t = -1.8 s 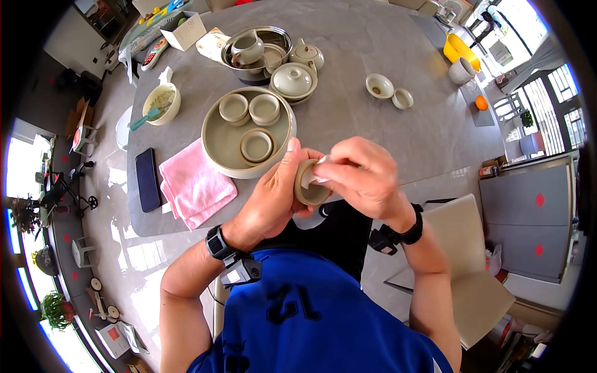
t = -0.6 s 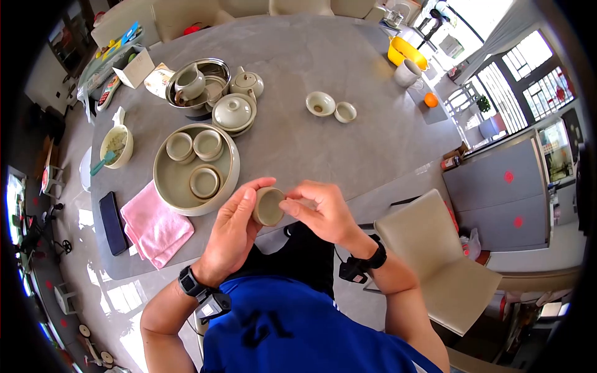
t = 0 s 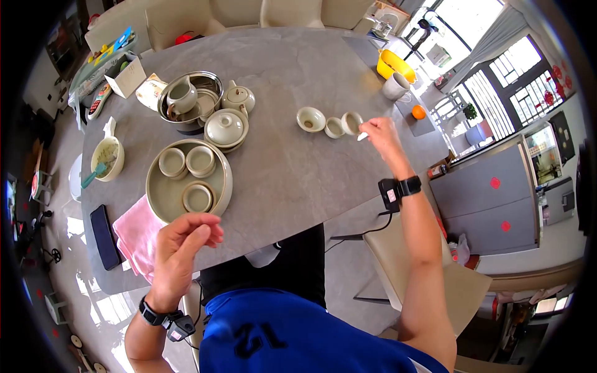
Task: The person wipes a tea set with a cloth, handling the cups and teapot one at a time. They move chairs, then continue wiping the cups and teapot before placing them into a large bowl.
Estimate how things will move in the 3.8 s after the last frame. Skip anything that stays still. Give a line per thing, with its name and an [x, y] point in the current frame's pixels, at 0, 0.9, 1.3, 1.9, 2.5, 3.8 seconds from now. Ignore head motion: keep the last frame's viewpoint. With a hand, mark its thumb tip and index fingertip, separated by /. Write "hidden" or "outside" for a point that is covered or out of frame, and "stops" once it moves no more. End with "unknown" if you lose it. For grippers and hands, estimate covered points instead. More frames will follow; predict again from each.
small celadon teacup: [352, 123] [337, 124] stops
small celadon teacup: [198, 198] [198, 198] [198, 198] [186, 192] [201, 215] [229, 217]
crumpled white wiping tissue: [363, 136] [355, 130] [345, 158] [257, 193] [216, 217] hidden
left hand: [203, 227]/[217, 219] [178, 204]/[175, 194] [188, 200]/[175, 202] [172, 193]/[169, 201] [199, 213]/[209, 219] [207, 198]/[232, 185]
right hand: [360, 127]/[363, 135] [352, 117]/[362, 131] [345, 143]/[348, 153] [263, 193]/[257, 182] [218, 225]/[216, 214] [238, 220]/[228, 211]

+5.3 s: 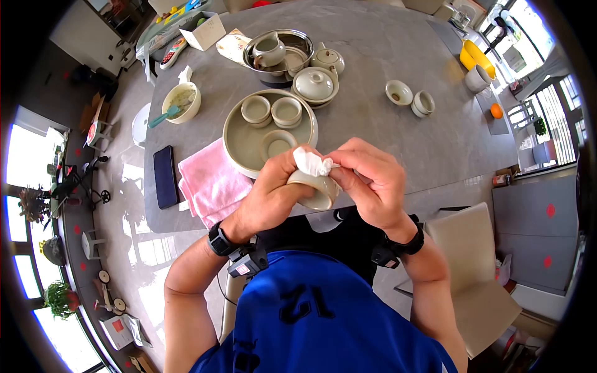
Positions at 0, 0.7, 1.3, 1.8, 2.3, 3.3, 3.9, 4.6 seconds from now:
small celadon teacup: [313, 189] [313, 192] [316, 176] [320, 151] [337, 160] [371, 107] stops
crumpled white wiping tissue: [314, 163] [322, 172] [317, 155] [308, 178] [347, 150] [388, 121] [388, 120] [301, 137]
left hand: [313, 189]/[325, 167] [316, 172]/[333, 145] [297, 141]/[330, 155] [279, 130]/[320, 134] [329, 189]/[331, 133] [256, 149]/[253, 137] [265, 140]/[257, 140] [265, 134]/[266, 132]
right hand: [333, 169]/[327, 159] [326, 188]/[319, 174] [329, 165]/[326, 152] [307, 190]/[312, 182] [361, 170]/[354, 168] [387, 111]/[394, 123] [385, 103]/[398, 123] [317, 140]/[311, 127]

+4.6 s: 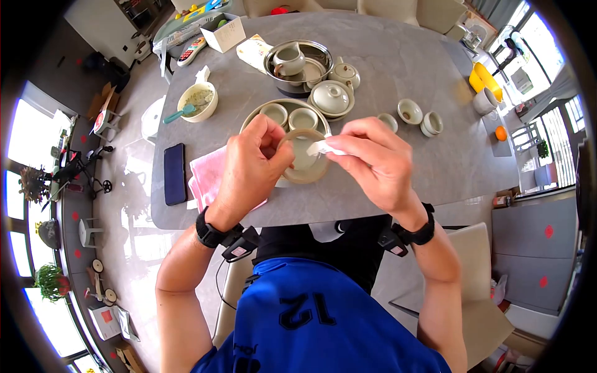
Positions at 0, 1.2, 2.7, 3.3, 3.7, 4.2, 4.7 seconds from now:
small celadon teacup: [303, 156] [305, 147] [317, 172] [316, 183] [319, 185] [286, 161] [280, 151]
crumpled white wiping tissue: [323, 148] [301, 142] [294, 206] [338, 181] [316, 202] [366, 175] [363, 183]
left hand: [286, 142]/[286, 140] [313, 148]/[313, 136] [295, 143]/[337, 168] [334, 198]/[328, 170] [331, 216]/[331, 168] [303, 181]/[290, 140] [284, 168]/[282, 135]
right hand: [337, 153]/[333, 140] [314, 168]/[314, 158] [314, 198]/[307, 187] [343, 177]/[337, 168] [334, 196]/[332, 186] [369, 170]/[364, 165] [368, 179]/[363, 173]

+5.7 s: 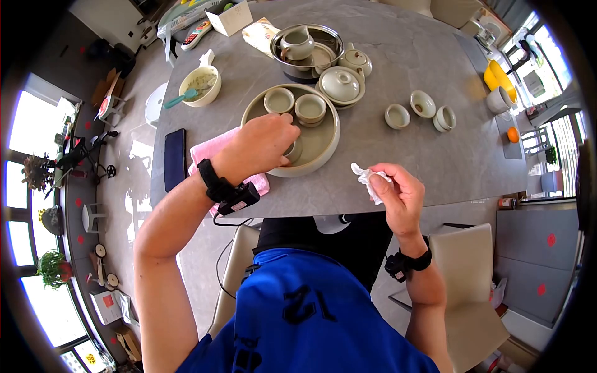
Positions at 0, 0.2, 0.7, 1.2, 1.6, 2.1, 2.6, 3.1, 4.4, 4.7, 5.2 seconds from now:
small celadon teacup: [279, 101] [279, 101] [279, 101] [279, 101] [275, 101] [324, 202] [346, 184] [357, 195] [331, 185] [319, 184] [327, 190]
crumpled white wiping tissue: [370, 181] [369, 182] [367, 183] [363, 184] [360, 173] [346, 193] [344, 199] [359, 196] hidden [355, 190] [333, 193]
left hand: [282, 160]/[289, 137] [282, 161]/[287, 137] [263, 119]/[273, 108] [269, 114]/[271, 109] [265, 110]/[269, 107] [304, 190]/[326, 181] [331, 188]/[353, 156] [360, 226]/[370, 166] [334, 215]/[358, 172] [329, 205]/[345, 160] [314, 160]/[341, 177]
right hand: [374, 178]/[370, 170] [373, 178]/[370, 172] [372, 180]/[368, 174] [365, 180]/[361, 173] [365, 171]/[361, 163] [347, 191]/[351, 180] [350, 203]/[361, 192] [361, 201]/[369, 188] [344, 197]/[339, 189] [358, 199]/[351, 194] [341, 207]/[343, 191]

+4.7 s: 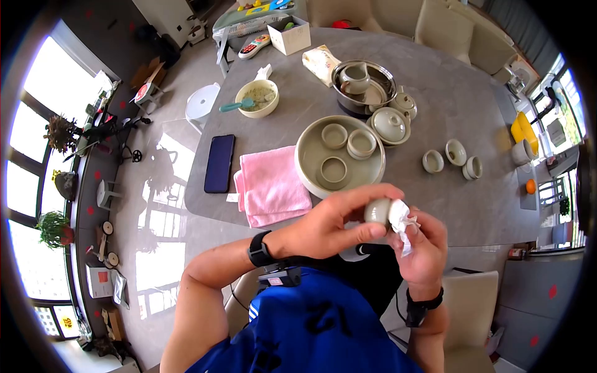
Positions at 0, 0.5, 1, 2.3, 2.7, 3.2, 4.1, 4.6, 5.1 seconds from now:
small celadon teacup: [379, 213] [378, 218] [380, 228] [327, 132] [327, 136] [298, 135] [328, 129] [334, 135] [333, 135]
small celadon teacup: [334, 136] [334, 136] [334, 136] [334, 136] [334, 136] [331, 135] [398, 156] [408, 187] [406, 193]
crumpled white wiping tissue: [401, 222] [387, 221] [394, 208] [408, 207] [407, 206] hidden hidden hidden hidden
left hand: [381, 231]/[399, 195] [374, 192]/[389, 209] [378, 192]/[393, 218] [329, 152]/[324, 141] [328, 154]/[320, 146] [294, 154]/[291, 147] [320, 147]/[322, 141] [324, 150]/[325, 147] [324, 150]/[325, 147]
right hand: [402, 230]/[398, 224] [389, 235]/[398, 221] [397, 218]/[400, 204] [414, 216]/[416, 209] [412, 196]/[409, 192] [342, 143]/[348, 148] [399, 175]/[405, 179] [407, 207]/[411, 206] [404, 214]/[410, 214]

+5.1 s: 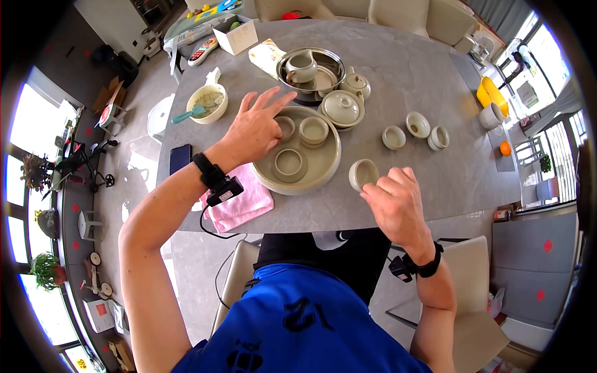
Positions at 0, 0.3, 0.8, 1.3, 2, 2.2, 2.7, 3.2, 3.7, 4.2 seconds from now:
small celadon teacup: [364, 174] [360, 179] [314, 211] [320, 208] [327, 205] [331, 201] [334, 206] [338, 204] [285, 137] [282, 122]
crumpled white wiping tissue: hidden hidden hidden [303, 228] [340, 199] [339, 227] [345, 222] [339, 217] [350, 216] [349, 219]
left hand: [276, 144]/[276, 141] [276, 142]/[282, 128] [305, 217]/[320, 181] [324, 243]/[331, 218] [313, 205]/[334, 193] [327, 210]/[333, 184] [322, 195]/[340, 188] [320, 193]/[346, 199] [279, 155]/[282, 154] [279, 140]/[279, 134]
right hand: [365, 195]/[371, 195] [362, 199]/[367, 198] [322, 236]/[324, 223] [322, 228]/[310, 218] [344, 209]/[342, 196] [344, 225]/[344, 216] [354, 221]/[354, 209] [345, 220]/[345, 207] [357, 215]/[358, 207] [356, 218]/[356, 210]

